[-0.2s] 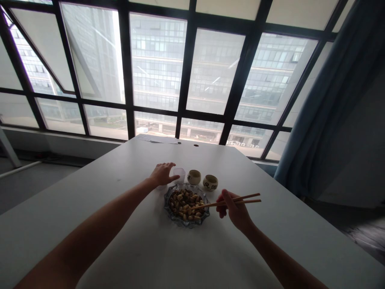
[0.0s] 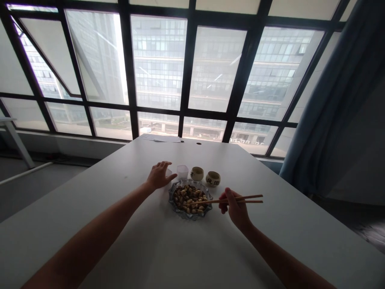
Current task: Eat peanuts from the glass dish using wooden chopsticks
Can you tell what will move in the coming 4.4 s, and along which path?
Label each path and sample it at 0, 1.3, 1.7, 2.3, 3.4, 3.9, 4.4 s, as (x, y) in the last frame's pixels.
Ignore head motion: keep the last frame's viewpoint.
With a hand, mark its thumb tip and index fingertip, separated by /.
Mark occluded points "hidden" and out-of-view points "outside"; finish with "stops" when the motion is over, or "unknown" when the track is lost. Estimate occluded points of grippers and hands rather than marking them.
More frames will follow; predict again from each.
pair of wooden chopsticks: (229, 201) (218, 199) (223, 198) (219, 197) (216, 207) (218, 210) (221, 193)
left hand: (176, 174)/(172, 164) (168, 180)/(161, 169) (168, 181)/(162, 173) stops
right hand: (226, 188)/(221, 201) (215, 186)/(213, 200) (220, 186)/(217, 198) (213, 190)/(216, 204) (203, 197)/(208, 212) (204, 201)/(210, 215) (217, 184)/(217, 197)

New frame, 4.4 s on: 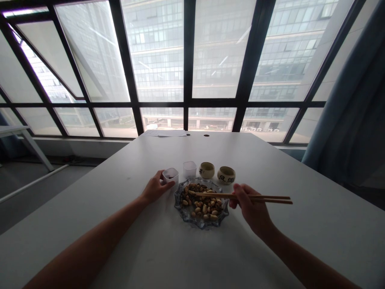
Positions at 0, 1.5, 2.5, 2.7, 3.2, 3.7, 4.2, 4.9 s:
pair of wooden chopsticks: (241, 197) (249, 211) (247, 193) (248, 194) (249, 194) (237, 192) (261, 188) (245, 190)
left hand: (174, 182)/(168, 173) (174, 183)/(167, 172) (181, 170)/(175, 156) (192, 171)/(189, 155) (191, 173)/(197, 161) (193, 177)/(197, 161) (185, 169)/(182, 160) (174, 177)/(166, 166)
right hand: (233, 186)/(234, 200) (234, 199)/(235, 210) (245, 181)/(241, 193) (245, 182)/(242, 193) (243, 181)/(240, 193) (224, 185)/(226, 189) (240, 178)/(247, 198) (230, 179)/(229, 196)

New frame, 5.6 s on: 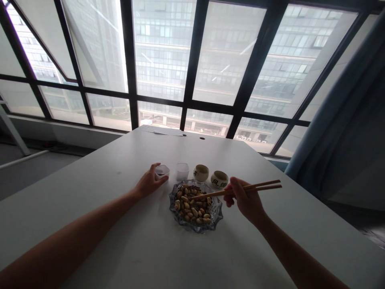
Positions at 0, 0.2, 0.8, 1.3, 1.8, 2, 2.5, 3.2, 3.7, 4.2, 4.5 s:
pair of wooden chopsticks: (236, 191) (238, 186) (240, 184) (252, 206) (243, 199) (213, 180) (232, 179) (235, 193) (228, 197) (237, 197) (237, 192)
right hand: (232, 179)/(226, 191) (241, 171)/(234, 184) (245, 170)/(237, 183) (230, 192)/(226, 205) (232, 183)/(222, 194) (201, 170)/(198, 183) (221, 167)/(222, 185) (222, 183)/(225, 201) (216, 188)/(219, 202) (220, 188)/(226, 204) (222, 184)/(229, 198)

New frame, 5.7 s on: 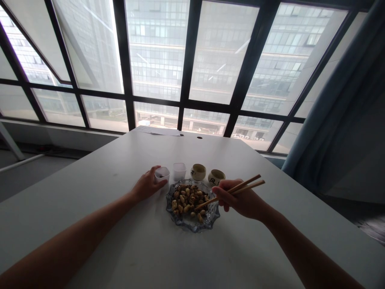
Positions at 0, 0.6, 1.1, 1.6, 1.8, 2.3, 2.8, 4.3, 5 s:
pair of wooden chopsticks: (230, 193) (229, 196) (228, 196) (230, 194) (236, 183) (241, 174) (253, 181) (250, 174) (253, 173)
left hand: (166, 180)/(161, 168) (166, 180)/(161, 167) (166, 180)/(161, 167) (166, 180)/(161, 168) (166, 180)/(161, 168) (166, 180)/(161, 168) (166, 181)/(161, 168) (164, 180)/(160, 164) (180, 174)/(183, 157)
right hand: (212, 190)/(219, 202) (212, 194)/(219, 206) (211, 192)/(219, 205) (213, 190)/(220, 203) (225, 174)/(226, 187) (237, 162)/(236, 173) (236, 169)/(235, 181) (243, 162)/(238, 174) (247, 160)/(241, 174)

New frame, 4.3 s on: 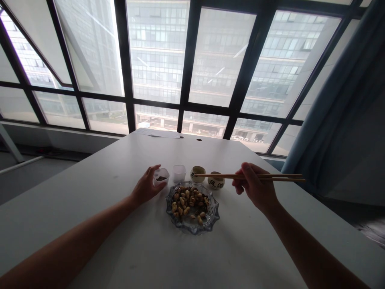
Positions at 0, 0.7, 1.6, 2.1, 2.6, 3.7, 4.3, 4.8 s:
pair of wooden chopsticks: (248, 177) (252, 176) (240, 174) (228, 181) (226, 188) (236, 189) (242, 207) (249, 216)
left hand: (164, 182)/(161, 166) (180, 176)/(183, 160) (183, 176)/(185, 160) (168, 173)/(163, 162) (167, 179)/(159, 165) (167, 180)/(160, 167) stops
right hand: (242, 164)/(237, 177) (246, 163)/(240, 176) (229, 162)/(227, 179) (215, 171)/(217, 186) (210, 185)/(219, 198) (236, 177)/(229, 189) (244, 193)/(234, 204) (242, 203)/(233, 210)

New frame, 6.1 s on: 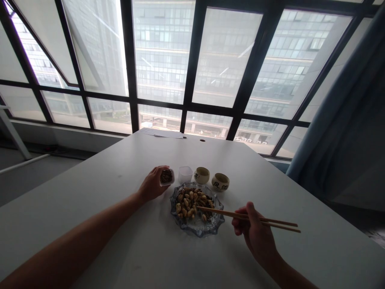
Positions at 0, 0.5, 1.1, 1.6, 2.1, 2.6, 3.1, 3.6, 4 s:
pair of wooden chopsticks: (247, 218) (250, 208) (219, 180) (224, 183) (221, 191) (229, 185) (233, 181) (227, 187) (225, 190)
right hand: (248, 202)/(237, 214) (249, 193)/(236, 203) (212, 168)/(205, 181) (207, 178)/(211, 191) (208, 185)/(215, 196) (213, 179)/(221, 192) (216, 176)/(223, 188) (211, 184)/(218, 194) (210, 187)/(216, 197)

